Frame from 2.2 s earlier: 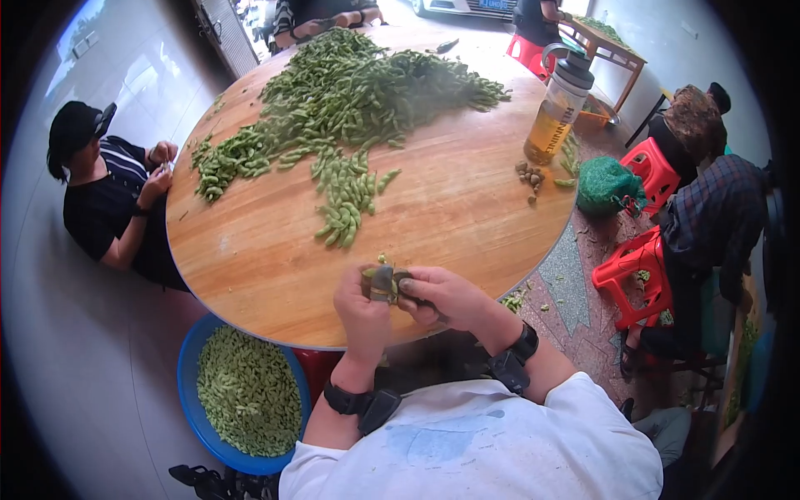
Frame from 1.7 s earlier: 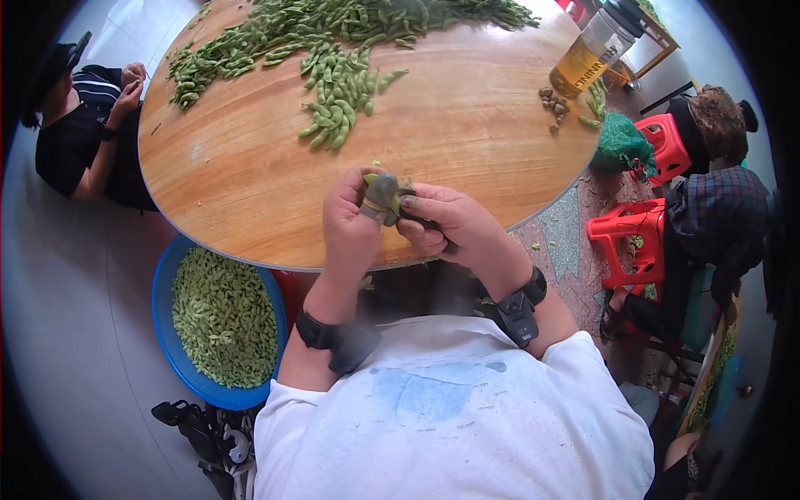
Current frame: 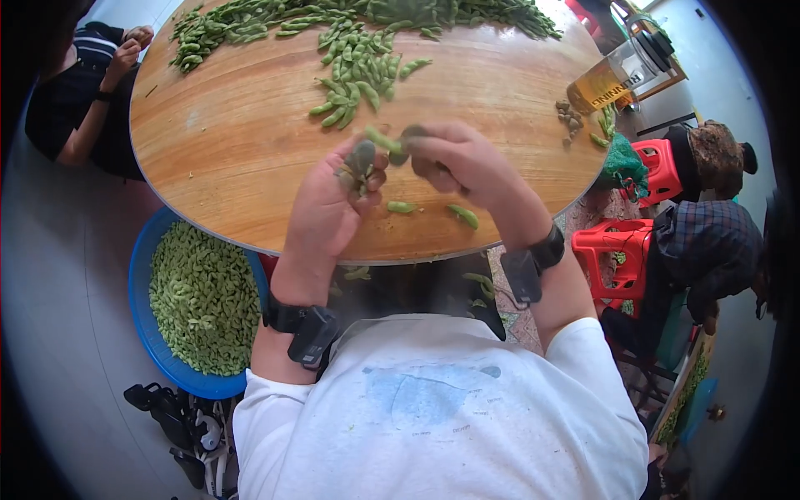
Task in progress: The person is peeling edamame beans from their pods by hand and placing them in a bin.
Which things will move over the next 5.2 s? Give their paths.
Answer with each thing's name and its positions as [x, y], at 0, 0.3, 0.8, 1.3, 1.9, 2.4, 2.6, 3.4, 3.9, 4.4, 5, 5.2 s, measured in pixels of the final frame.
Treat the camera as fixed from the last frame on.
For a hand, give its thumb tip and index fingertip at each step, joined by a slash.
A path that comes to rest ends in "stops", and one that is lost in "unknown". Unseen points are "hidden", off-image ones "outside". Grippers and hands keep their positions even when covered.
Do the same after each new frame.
green edamame pod: [382, 140] [391, 154] [389, 182] [370, 145] [382, 166] [390, 151] [405, 151] [417, 154] hidden hidden hidden hidden
handful of edamame pods: hidden hidden hidden hidden hidden hidden hidden [364, 85] [365, 90] [433, 117] [440, 116] [433, 111]
left hand: [364, 149]/[382, 135] [377, 147]/[376, 133] [381, 159]/[375, 159] [374, 157]/[377, 131] [397, 167]/[382, 122] [398, 166]/[395, 129] [398, 171]/[404, 134] [399, 172]/[403, 150] [295, 122]/[304, 109] [369, 124]/[383, 109] [169, 259]/[164, 242] [358, 215]/[356, 194]
right hand: [410, 142]/[409, 162] [418, 160]/[414, 180] [403, 181]/[399, 191] [397, 152]/[395, 151] [398, 142]/[404, 147] [403, 154]/[403, 152] [418, 141]/[415, 151] [432, 134]/[435, 146] [385, 112]/[390, 101] [453, 120]/[453, 116] [439, 130]/[449, 125] [435, 138]/[449, 132]

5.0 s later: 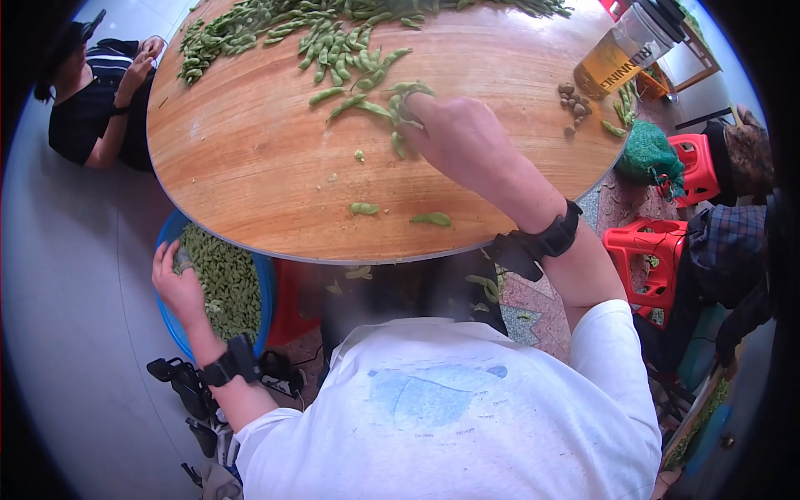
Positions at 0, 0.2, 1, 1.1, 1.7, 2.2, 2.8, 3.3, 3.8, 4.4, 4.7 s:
handful of edamame pods: [404, 115] [402, 109] [410, 100] stops
green edamame pod: hidden hidden [416, 153] [397, 155] [359, 162] [363, 155] [397, 145] [387, 169] [386, 308] hidden hidden
green edamame pod: hidden hidden [445, 133] [445, 133] [445, 133] [445, 133] [445, 133] [445, 133] [445, 133] [393, 176] [372, 166]
left hand: [180, 255]/[176, 240] [329, 219]/[327, 198] [355, 163]/[359, 151] [364, 164]/[374, 143] [364, 167]/[361, 150] [375, 173]/[378, 159] [384, 174]/[381, 130] [369, 182]/[375, 165] [341, 151]/[340, 141] [377, 182]/[395, 154] [364, 169]/[367, 151]
right hand: [410, 128]/[423, 122] [412, 136]/[427, 128] [438, 164]/[438, 169] [430, 165]/[427, 174] [387, 179]/[382, 196] [387, 181]/[383, 187] [406, 143]/[403, 163] [397, 156]/[397, 173] [390, 232]/[402, 232] [412, 182]/[409, 193] [399, 181]/[396, 203]

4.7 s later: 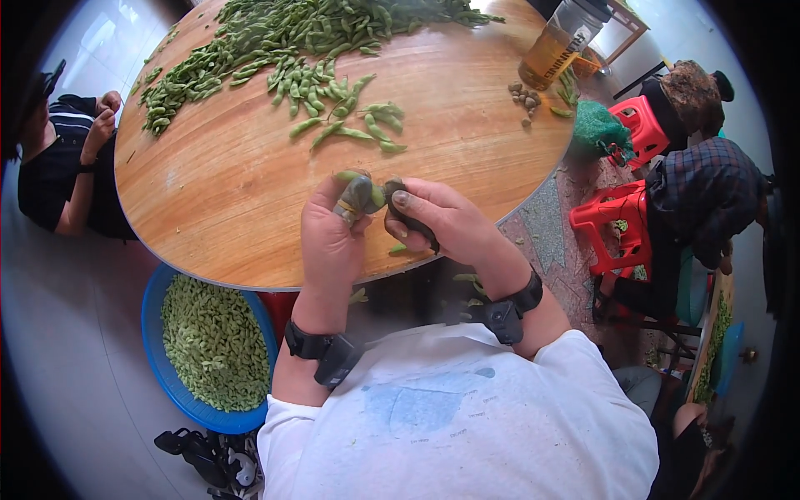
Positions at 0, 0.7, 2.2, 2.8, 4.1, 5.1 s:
green edamame pod: [392, 147] [392, 147] [393, 150] [384, 182] [355, 200] hidden
green edamame pod: hidden hidden hidden hidden [374, 127] [336, 184]
left hand: [358, 191]/[357, 175] [374, 197]/[368, 175] [347, 201]/[344, 183] [371, 203]/[373, 184] [356, 203]/[367, 185] [349, 193]/[340, 182]
right hand: [395, 196]/[395, 217] [394, 200]/[397, 199] [392, 174]/[403, 162] [403, 165]/[403, 183] [382, 130]/[380, 125] [370, 205]/[371, 223]

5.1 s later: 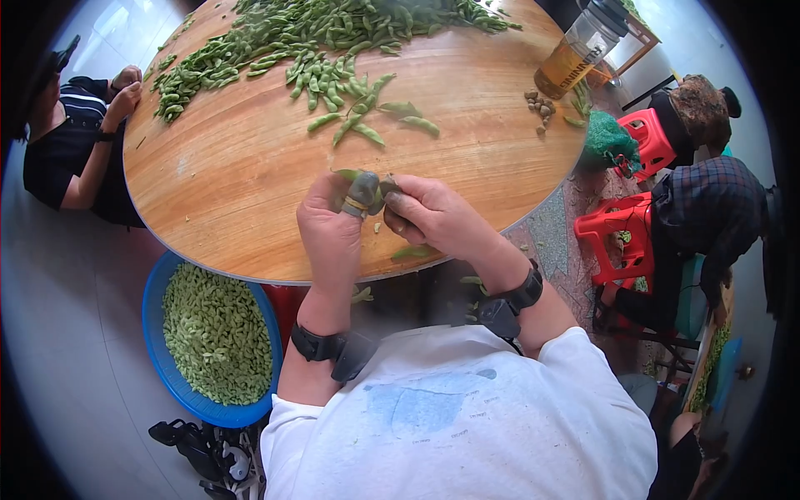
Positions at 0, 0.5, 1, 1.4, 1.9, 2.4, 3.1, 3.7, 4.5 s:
green edamame pod: [355, 176] [365, 182] [366, 173] [372, 151] [388, 159] hidden hidden hidden hidden
green edamame pod: hidden hidden hidden hidden hidden [385, 168] [363, 173] [367, 173] [379, 178]
left hand: [367, 186]/[359, 174] [383, 188]/[379, 178] [368, 185]/[375, 162] [388, 167]/[375, 133] [377, 180]/[385, 154] [337, 165]/[334, 142] [348, 165]/[348, 151] [356, 161]/[356, 147] [352, 166]/[365, 164]
right hand: [388, 199]/[387, 217] [394, 199]/[396, 212] [386, 202]/[395, 199] [394, 146]/[398, 145] [400, 146]/[395, 144] [385, 141]/[395, 130] [383, 176]/[378, 194] [385, 172]/[375, 180] [393, 182]/[386, 197]

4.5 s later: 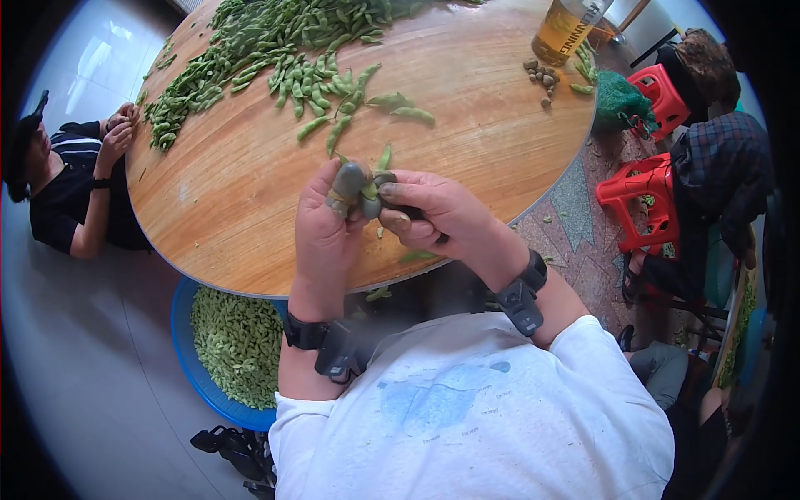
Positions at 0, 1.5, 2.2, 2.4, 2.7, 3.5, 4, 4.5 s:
green edamame pod: [372, 182] [379, 170] [380, 160] [388, 169] [404, 179] hidden hidden hidden
green edamame pod: [414, 114] [414, 114] [414, 114] [414, 114] [414, 114] [419, 116] [364, 175] [358, 179]
left hand: [343, 174]/[357, 168] [387, 182]/[386, 170] [367, 179]/[374, 152] [378, 183]/[384, 147] [388, 186]/[400, 152] [336, 166]/[339, 157] [350, 174]/[348, 159] [355, 171]/[359, 167]
right hand: [388, 185]/[383, 202] [398, 182]/[397, 183] [407, 169]/[398, 184] [416, 145]/[406, 157] [411, 157]/[411, 167] [429, 125]/[442, 117] [379, 179]/[387, 172] [382, 180]/[386, 203]

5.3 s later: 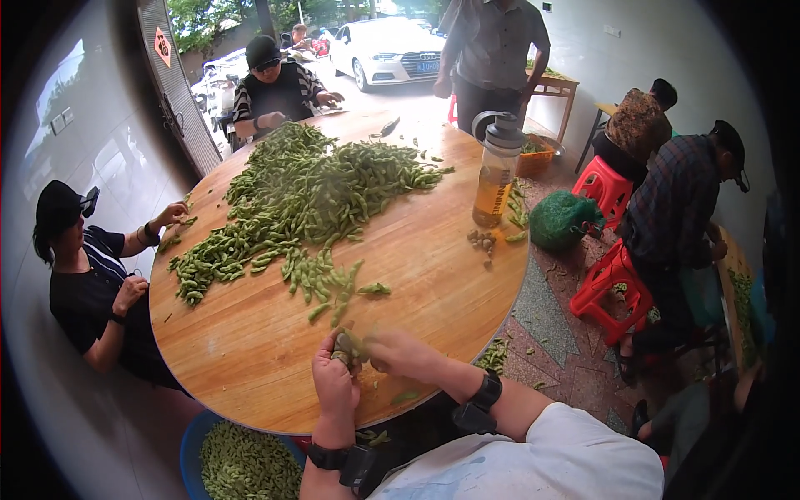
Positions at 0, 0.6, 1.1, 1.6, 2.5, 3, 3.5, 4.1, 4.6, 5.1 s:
green edamame pod: [354, 343] [361, 345] [374, 341] [378, 334] [369, 365] [371, 384] stops
green edamame pod: [374, 290] [374, 290] [374, 290] [374, 290] [377, 307] [372, 312] [355, 341] [361, 350] [358, 344] [361, 341]
left hand: [351, 351]/[347, 326] [361, 352]/[356, 336] [357, 347]/[354, 334] [381, 348]/[375, 336] [359, 352]/[363, 332] [361, 348]/[361, 326] [351, 340]/[352, 335] [350, 342]/[359, 341] [372, 350]/[369, 343] [364, 356]/[371, 333]
right hand: [367, 345]/[373, 358] [369, 338]/[368, 331] [377, 329]/[380, 329] [381, 331]/[393, 337] [395, 320]/[398, 316] [386, 314]/[390, 313] [373, 347]/[376, 359] [377, 345]/[375, 354] [380, 348]/[380, 357] [378, 350]/[376, 343]

